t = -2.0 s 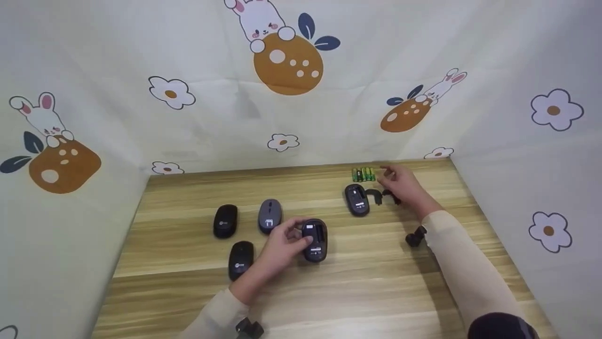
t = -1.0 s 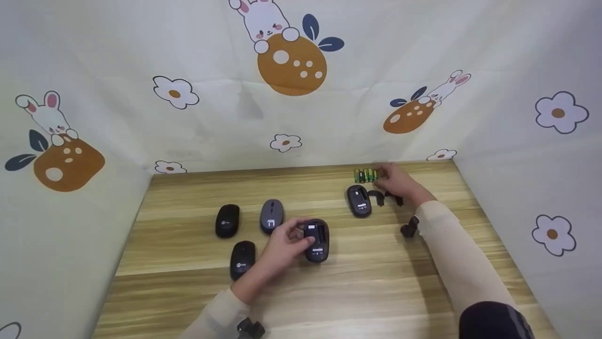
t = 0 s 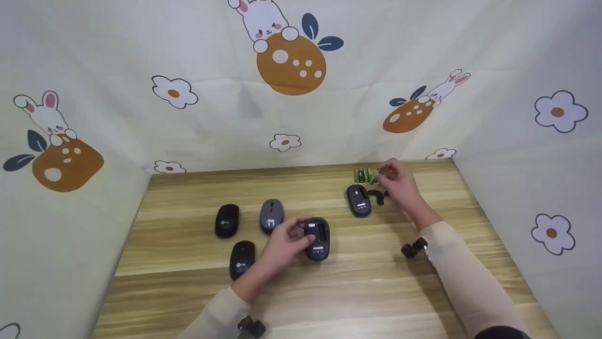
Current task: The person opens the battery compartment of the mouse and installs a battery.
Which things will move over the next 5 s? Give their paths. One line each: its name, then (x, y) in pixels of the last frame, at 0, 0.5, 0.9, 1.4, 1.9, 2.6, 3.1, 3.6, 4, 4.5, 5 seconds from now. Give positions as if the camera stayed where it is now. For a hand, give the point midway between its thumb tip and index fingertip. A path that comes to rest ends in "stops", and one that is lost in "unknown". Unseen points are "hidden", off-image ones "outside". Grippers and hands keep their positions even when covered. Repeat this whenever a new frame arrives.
black wireless mouse: (317, 239) (318, 238) (318, 239) (319, 239) (320, 237) (324, 237) (326, 234) (330, 224) (334, 211) (335, 205) (334, 204)
green AA battery: (375, 178) (353, 191) (335, 208) (325, 227) (326, 230) (327, 230) (330, 226) (334, 217) (337, 204) (338, 198) (338, 197)
left hand: (309, 232) (310, 232) (311, 231) (312, 232) (313, 229) (316, 227) (318, 226) (324, 226) (328, 214) (329, 208) (329, 207)
right hand: (373, 175) (352, 189) (333, 205) (319, 224) (320, 226) (320, 224) (324, 236) (329, 227) (332, 215) (332, 209) (331, 208)

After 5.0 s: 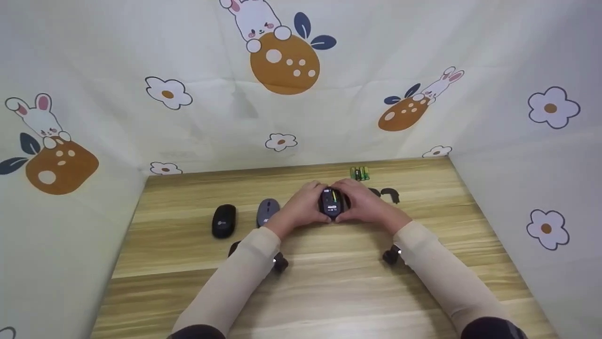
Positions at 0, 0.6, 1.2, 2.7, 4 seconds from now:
black wireless mouse: hidden hidden (355, 199) (358, 198) (335, 210)
left hand: (326, 206) (326, 207) (332, 203) (353, 202) (331, 212)
right hand: (328, 207) (329, 208) (343, 202) (353, 201) (332, 213)

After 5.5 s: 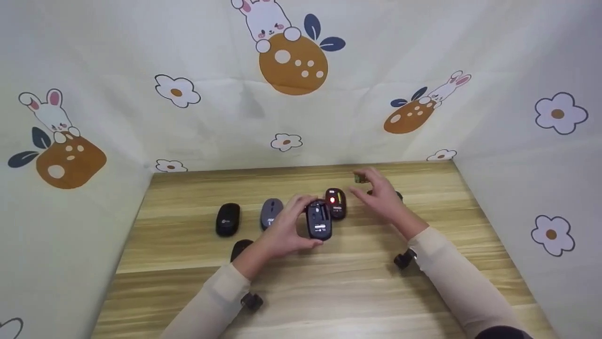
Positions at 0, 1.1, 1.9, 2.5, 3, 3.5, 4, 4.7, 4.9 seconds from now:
green AA battery: hidden (369, 174) (377, 175) (362, 178) (341, 190) (329, 201) (327, 211) stops
right hand: (348, 184) (364, 176) (372, 175) (359, 177) (337, 188) (326, 196) (320, 205) stops

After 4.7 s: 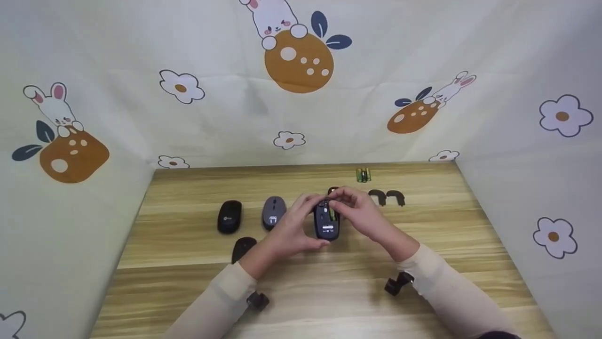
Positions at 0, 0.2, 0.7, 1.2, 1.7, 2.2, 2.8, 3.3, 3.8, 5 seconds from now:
black wireless mouse: (326, 220) (327, 220) (329, 221) (329, 216) (339, 212) (351, 204) (357, 202) stops
green AA battery: (332, 213) (332, 213) (335, 215) (334, 208) (344, 206) (355, 199) (362, 197) stops
left hand: (324, 222) (324, 223) (326, 223) (325, 219) (335, 216) (345, 207) (353, 204) stops
right hand: (325, 204) (325, 205) (328, 206) (328, 216) (338, 216) (349, 208) (357, 206) stops

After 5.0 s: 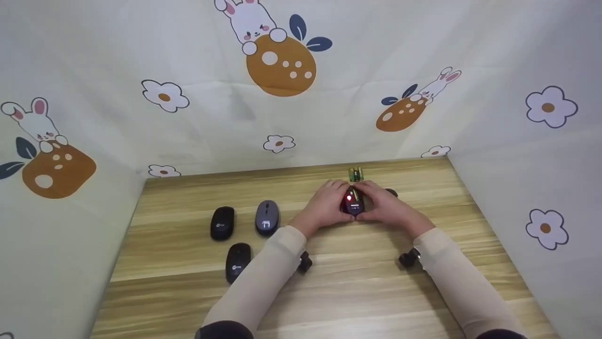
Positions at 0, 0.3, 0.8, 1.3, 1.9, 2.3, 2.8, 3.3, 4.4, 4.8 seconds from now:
gray wireless mouse: (267, 218) (267, 218) (267, 218) (267, 218) (267, 218) (267, 218) (267, 218) (266, 218) (282, 223) (293, 228)
left hand: (349, 204) (349, 202) (342, 204) (320, 208) (279, 210) (262, 217) (256, 221) (260, 221) (278, 226) (289, 231)
right hand: (350, 204) (351, 204) (348, 203) (332, 212) (301, 223) (286, 223) (272, 222) (265, 222) (279, 226) (290, 231)

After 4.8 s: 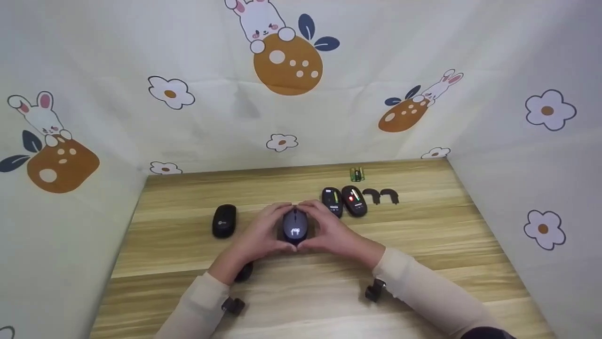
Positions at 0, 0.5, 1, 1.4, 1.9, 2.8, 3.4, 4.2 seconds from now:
gray wireless mouse: (295, 226) (307, 232) (316, 236) (316, 236) (316, 233) (318, 231) (318, 237) (318, 241)
left hand: (291, 229) (301, 235) (309, 238) (309, 238) (310, 238) (312, 232) stops
right hand: (293, 229) (306, 235) (315, 239) (316, 239) (317, 238) (316, 234) stops

